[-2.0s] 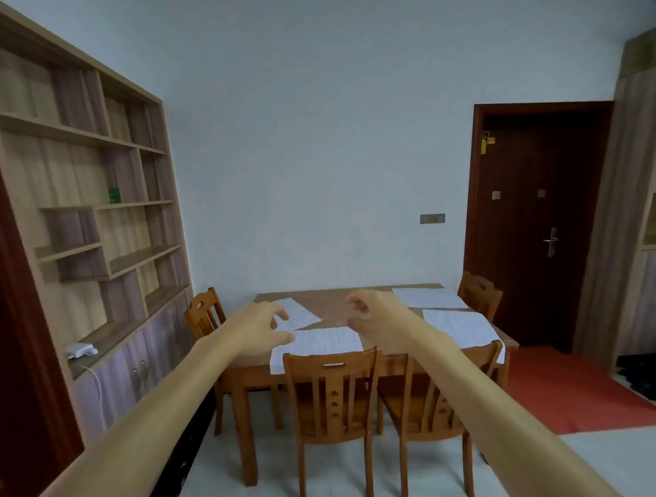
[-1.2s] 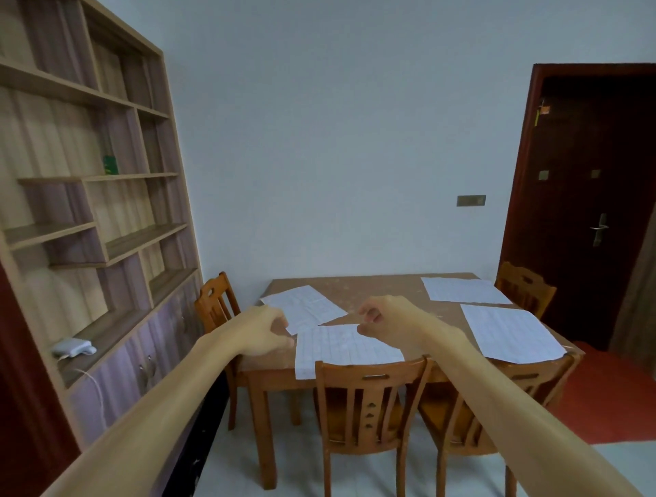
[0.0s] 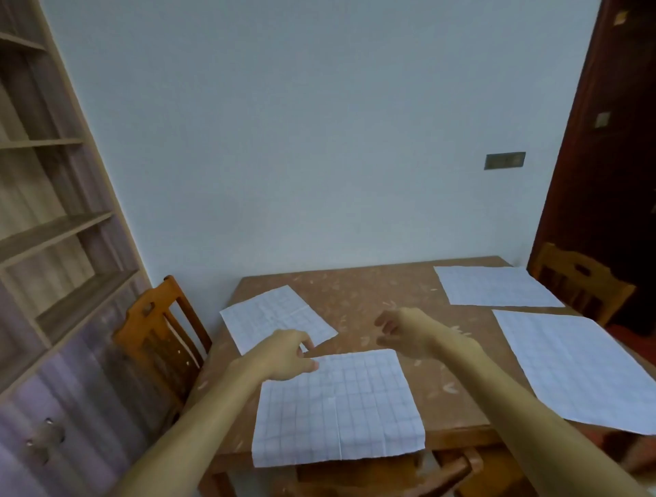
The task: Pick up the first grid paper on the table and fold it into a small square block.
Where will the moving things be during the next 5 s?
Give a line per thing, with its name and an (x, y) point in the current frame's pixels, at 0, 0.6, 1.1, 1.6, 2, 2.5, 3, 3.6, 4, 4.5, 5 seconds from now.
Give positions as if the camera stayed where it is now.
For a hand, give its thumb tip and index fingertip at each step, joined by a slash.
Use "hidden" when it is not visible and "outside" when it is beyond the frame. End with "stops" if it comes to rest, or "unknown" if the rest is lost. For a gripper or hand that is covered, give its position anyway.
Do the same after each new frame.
white grid-patterned sheet: (338, 405) (338, 405) (338, 405) (338, 405) (329, 379) (348, 359) (335, 313) (316, 276) (312, 271) (308, 274) (318, 265)
left hand: (319, 361)/(313, 345) (339, 349)/(338, 342) (376, 377)/(377, 373) (394, 407)/(405, 389) (387, 384)/(410, 360) (363, 310)/(360, 309) (295, 261)/(291, 262) (285, 217)/(272, 231) (289, 204)/(288, 219) (286, 194)/(301, 215) (283, 204)/(285, 201)
right hand: (378, 338)/(377, 323) (383, 343)/(386, 337) (417, 389)/(419, 388) (414, 411)/(423, 416) (395, 382)/(399, 383) (386, 316)/(387, 312) (361, 254)/(363, 256) (320, 224)/(322, 227) (293, 210)/(295, 216) (308, 217)/(300, 216) (316, 198)/(310, 188)

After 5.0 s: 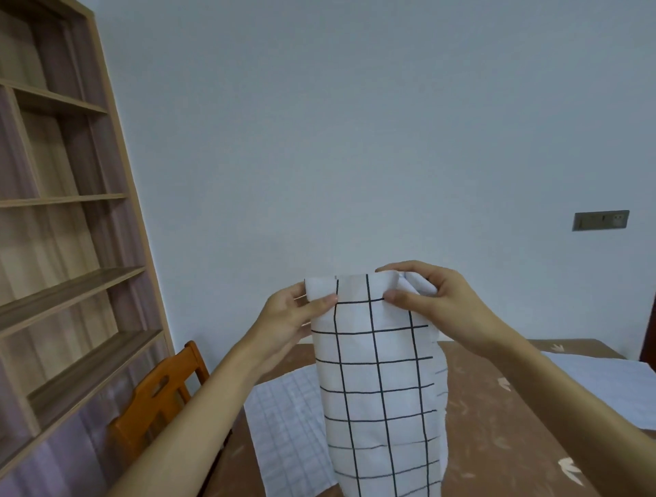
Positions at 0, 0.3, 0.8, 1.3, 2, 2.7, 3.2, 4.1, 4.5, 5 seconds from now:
white grid-patterned sheet: (381, 387) (366, 378) (364, 381) (364, 365) (352, 354) (352, 358) (358, 383) (340, 379) (334, 377) (330, 392)
left hand: (335, 297)/(337, 288) (329, 281)/(327, 271) (318, 278)/(319, 278) (325, 302)/(324, 290) (303, 285)/(298, 314) (289, 285)/(289, 311) (276, 297)/(293, 291) (288, 307)/(282, 278) (289, 312)/(296, 301) (265, 311)/(279, 300)
right hand: (389, 292)/(380, 275) (391, 298)/(392, 272) (408, 259)/(396, 284) (409, 245)/(393, 268) (378, 286)/(417, 311) (386, 280)/(388, 311) (399, 290)/(379, 290) (368, 313)/(362, 296) (368, 310)/(359, 301) (375, 301)/(361, 296)

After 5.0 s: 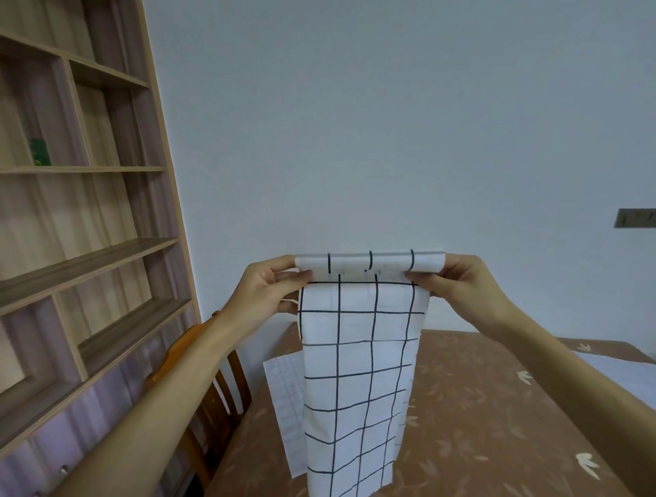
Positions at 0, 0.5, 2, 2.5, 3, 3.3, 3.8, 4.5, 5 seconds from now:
white grid-patterned sheet: (361, 359) (345, 359) (380, 340) (365, 346) (369, 339) (379, 335) (379, 348) (379, 339) (377, 346)
left hand: (308, 275)/(321, 266) (314, 275)/(313, 262) (332, 276)/(333, 262) (305, 274)/(328, 273) (326, 267)/(321, 245) (340, 290)/(330, 252) (339, 294)/(333, 253) (336, 286)/(329, 270) (324, 289)/(317, 278)
right hand: (413, 274)/(401, 267) (424, 253)/(407, 239) (414, 252)/(412, 259) (426, 280)/(411, 276) (408, 287)/(399, 272) (411, 285)/(407, 276) (405, 303)/(407, 273) (409, 311)/(408, 267) (422, 284)/(413, 281)

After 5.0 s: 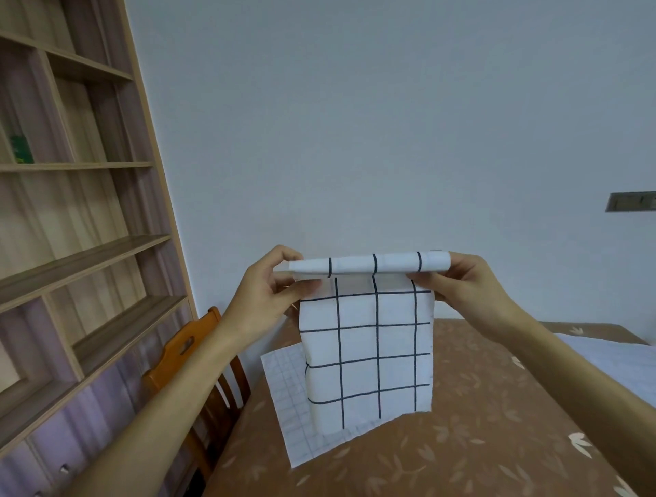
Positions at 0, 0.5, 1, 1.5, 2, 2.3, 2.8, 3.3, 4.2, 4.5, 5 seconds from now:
white grid-patterned sheet: (369, 336) (358, 330) (362, 323) (372, 309) (370, 312) (370, 313) (356, 308) (341, 291) (361, 286) (370, 287) (370, 297)
left hand: (314, 281)/(307, 270) (320, 280)/(318, 265) (312, 263)/(308, 257) (323, 276)/(327, 259) (317, 280)/(322, 279) (330, 314)/(330, 274) (360, 305)/(355, 286) (344, 283)/(336, 273) (322, 285)/(328, 273) (326, 286)/(335, 273) (302, 273)/(322, 296)
right hand: (412, 273)/(403, 270) (433, 256)/(399, 258) (401, 283)/(393, 273) (406, 284)/(394, 276) (431, 253)/(397, 266) (401, 284)/(399, 250) (376, 293)/(369, 282) (360, 309)/(374, 287) (403, 269)/(388, 272) (413, 265)/(394, 254) (431, 263)/(420, 287)

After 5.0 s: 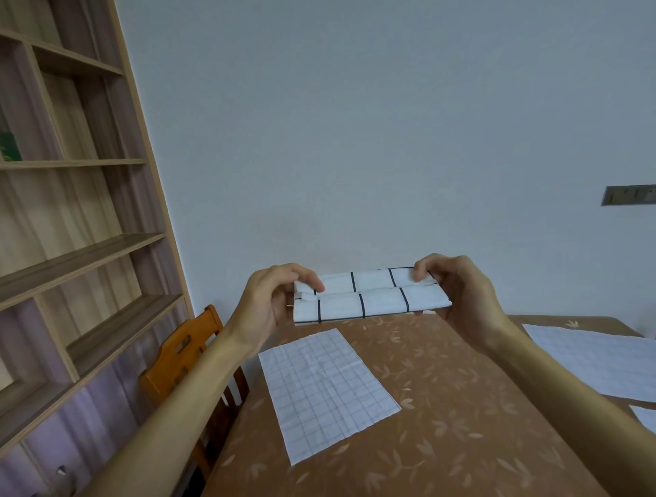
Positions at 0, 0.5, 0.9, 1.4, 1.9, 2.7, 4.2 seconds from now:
white grid-patterned sheet: (369, 294) (362, 343) (371, 325) (379, 323) (371, 353) (364, 333) (429, 492)
left hand: (299, 271)/(320, 294) (372, 333)/(372, 325) (371, 307)/(370, 298) (366, 318)/(366, 308) (347, 324)/(360, 329) (365, 336)/(365, 312) (416, 469)/(416, 491)
right hand: (431, 260)/(419, 284) (381, 310)/(372, 271) (375, 324)/(365, 311) (391, 313)/(380, 297) (400, 322)/(384, 337) (390, 337)/(389, 311) (436, 469)/(444, 485)

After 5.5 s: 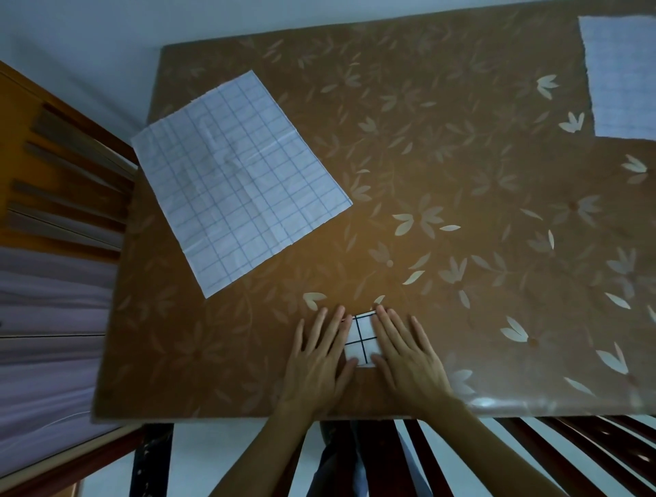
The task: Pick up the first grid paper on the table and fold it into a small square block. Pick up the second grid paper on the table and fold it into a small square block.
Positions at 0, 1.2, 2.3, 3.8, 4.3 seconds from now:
white grid-patterned sheet: (238, 179) (238, 179) (196, 208) hidden hidden
left hand: (355, 353)/(344, 316) (211, 290)/(213, 271) outside unknown
right hand: (374, 352)/(378, 319) (225, 299)/(224, 283) outside unknown

